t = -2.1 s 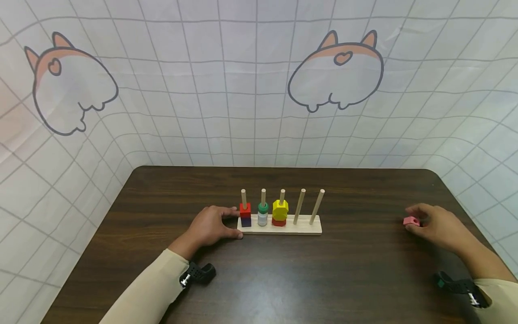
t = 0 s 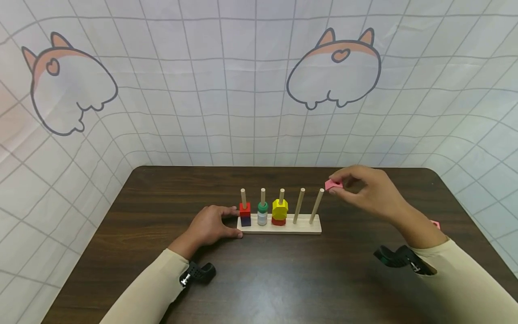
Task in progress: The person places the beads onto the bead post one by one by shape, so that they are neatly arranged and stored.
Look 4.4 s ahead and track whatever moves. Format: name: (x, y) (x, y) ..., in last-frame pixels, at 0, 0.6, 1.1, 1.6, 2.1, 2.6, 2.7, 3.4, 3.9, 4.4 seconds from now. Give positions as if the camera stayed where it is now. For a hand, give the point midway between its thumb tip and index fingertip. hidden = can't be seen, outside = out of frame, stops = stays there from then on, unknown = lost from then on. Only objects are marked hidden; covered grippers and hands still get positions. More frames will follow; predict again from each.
pink trapezoid bead: (333, 185) (311, 184) (302, 187) (299, 194) (298, 203) (297, 210) (296, 212) (295, 219) stops
right hand: (329, 188) (308, 186) (299, 189) (296, 194) (298, 198) (296, 210) (295, 212) (296, 218) (303, 218) (337, 214)

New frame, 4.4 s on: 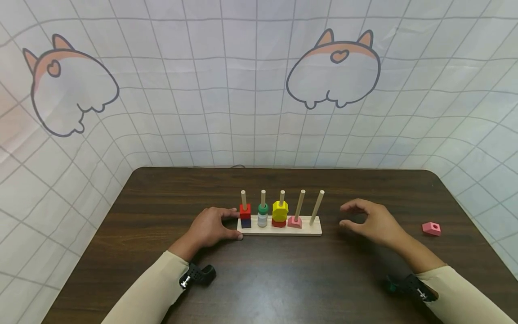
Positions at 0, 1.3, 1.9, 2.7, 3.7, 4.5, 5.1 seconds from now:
pink trapezoid bead: (431, 229) (431, 230) (415, 226) (364, 207) (333, 186) (307, 188) (301, 194)
right hand: (337, 215) (416, 224) (405, 224) (360, 208) (331, 188) (306, 189) (300, 195)

